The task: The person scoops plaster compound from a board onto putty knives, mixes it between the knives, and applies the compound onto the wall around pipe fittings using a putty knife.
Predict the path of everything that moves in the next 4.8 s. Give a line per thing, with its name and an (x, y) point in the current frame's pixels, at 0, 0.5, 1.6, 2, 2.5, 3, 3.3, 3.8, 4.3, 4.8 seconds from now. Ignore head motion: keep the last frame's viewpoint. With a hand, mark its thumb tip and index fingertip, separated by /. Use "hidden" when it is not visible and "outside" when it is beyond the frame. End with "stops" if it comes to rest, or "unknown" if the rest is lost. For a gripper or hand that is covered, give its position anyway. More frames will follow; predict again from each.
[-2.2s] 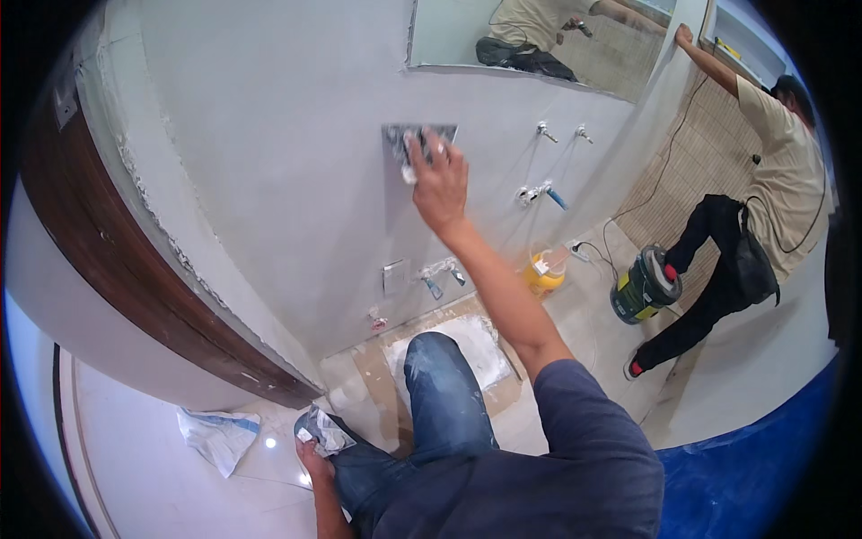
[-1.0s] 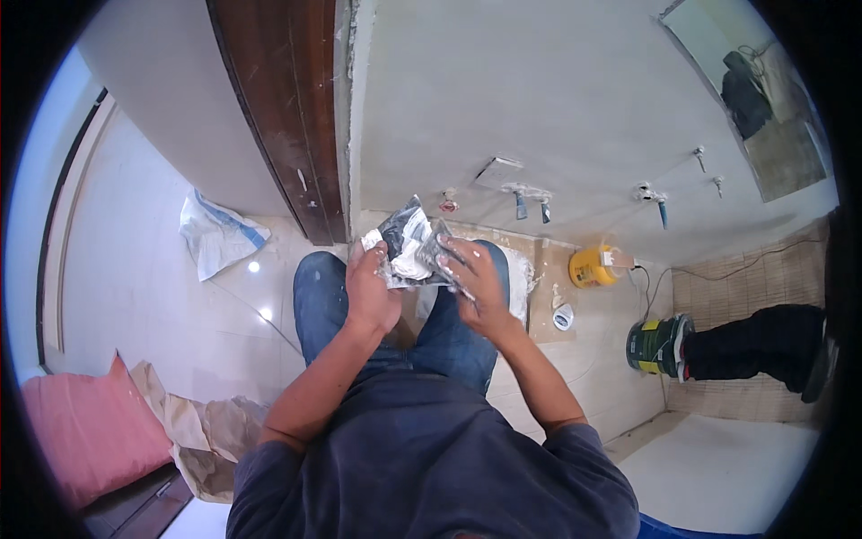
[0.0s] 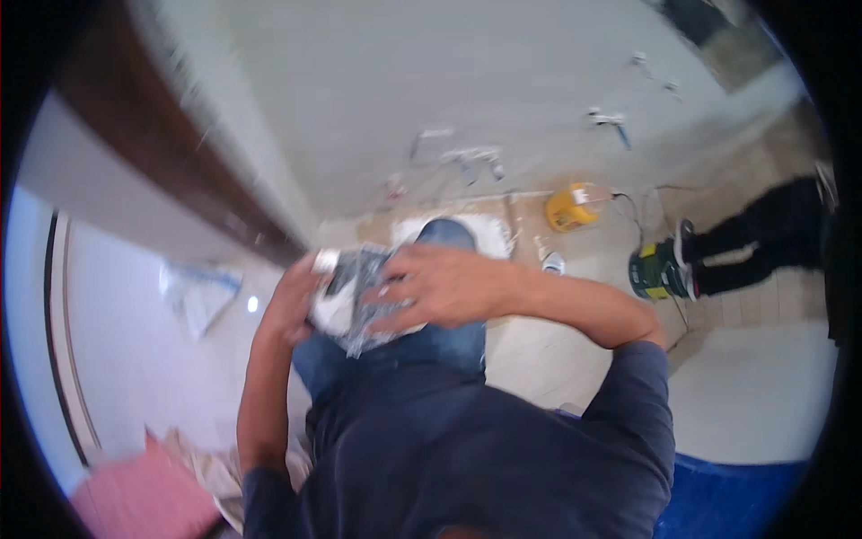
wide steel putty knife: (381, 299) (522, 152) (597, 93) (560, 105) (547, 72) (594, 83) (505, 91) (598, 84) (581, 102) (545, 114)
steel putty knife heaped with plaster: (339, 294) (292, 300) stops
left hand: (331, 272)/(343, 255) (277, 289)/(285, 278) (280, 300)/(283, 290) stops
right hand: (426, 312)/(377, 325) (538, 166)/(527, 149) (586, 94)/(598, 91) (560, 102)/(571, 93) (532, 90)/(552, 73) (580, 88)/(599, 77) (510, 107)/(525, 85) (595, 76)/(594, 81) (567, 97)/(581, 90) (539, 108)/(545, 107)

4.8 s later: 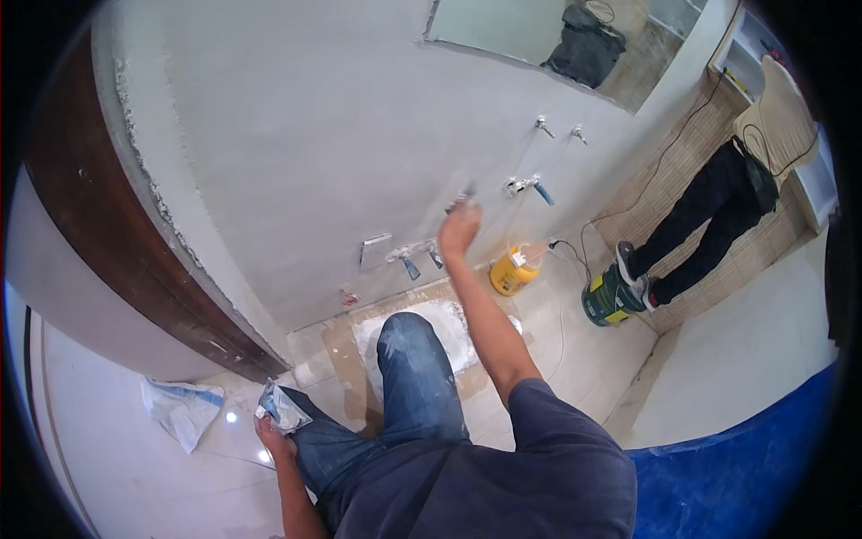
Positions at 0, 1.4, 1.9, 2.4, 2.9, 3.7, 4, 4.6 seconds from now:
wide steel putty knife: (465, 199) (414, 172) (518, 160) (463, 202) (494, 153) (477, 165) (472, 160) (422, 165)
right hand: (458, 196)/(464, 192) (420, 191)/(432, 165) (510, 164)/(518, 162) (456, 202)/(458, 195) (477, 151)/(487, 147) (465, 167)/(463, 164) (463, 160)/(471, 149) (431, 186)/(427, 152)

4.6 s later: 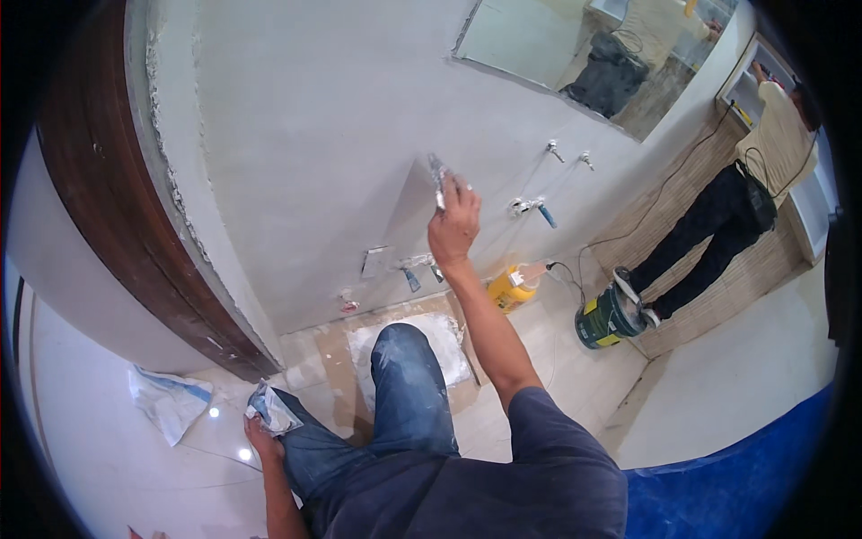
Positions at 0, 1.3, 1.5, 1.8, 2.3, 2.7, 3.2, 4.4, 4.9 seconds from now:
wide steel putty knife: (440, 178) (507, 141) (454, 198) (483, 222) (464, 143) (450, 154) (459, 156) (452, 179) (540, 128)
right hand: (447, 199)/(446, 165) (501, 169)/(509, 134) (455, 219)/(454, 186) (476, 223)/(483, 209) (451, 142)/(466, 139) (452, 176)/(455, 141) (455, 181)/(458, 145) (459, 197)/(457, 166) (528, 126)/(539, 121)

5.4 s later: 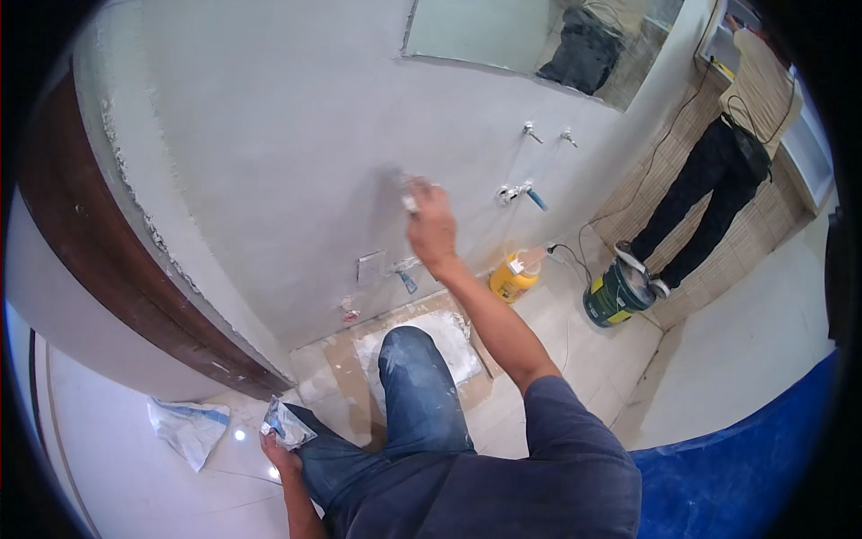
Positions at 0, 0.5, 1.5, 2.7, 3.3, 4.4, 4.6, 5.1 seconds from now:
wide steel putty knife: (411, 190) (397, 193) (381, 233) (375, 291) (339, 399) (369, 363) (361, 386) (360, 394)
steel putty knife heaped with plaster: (288, 424) (286, 424) (286, 426) (295, 416) (303, 381) (315, 384) (314, 386) (325, 410)
left hand: (270, 429)/(268, 418) (269, 430)/(269, 421) (270, 429)/(267, 420) (280, 419)/(281, 407) (298, 396)/(306, 383) (290, 389)/(290, 377) (293, 395)/(288, 384) (298, 386)/(304, 378)
right hand: (417, 202)/(414, 174) (390, 208)/(409, 194) (389, 244)/(372, 223) (384, 308)/(380, 287) (361, 422)/(341, 410) (399, 358)/(369, 351) (381, 389)/(354, 376) (384, 413)/(361, 405)

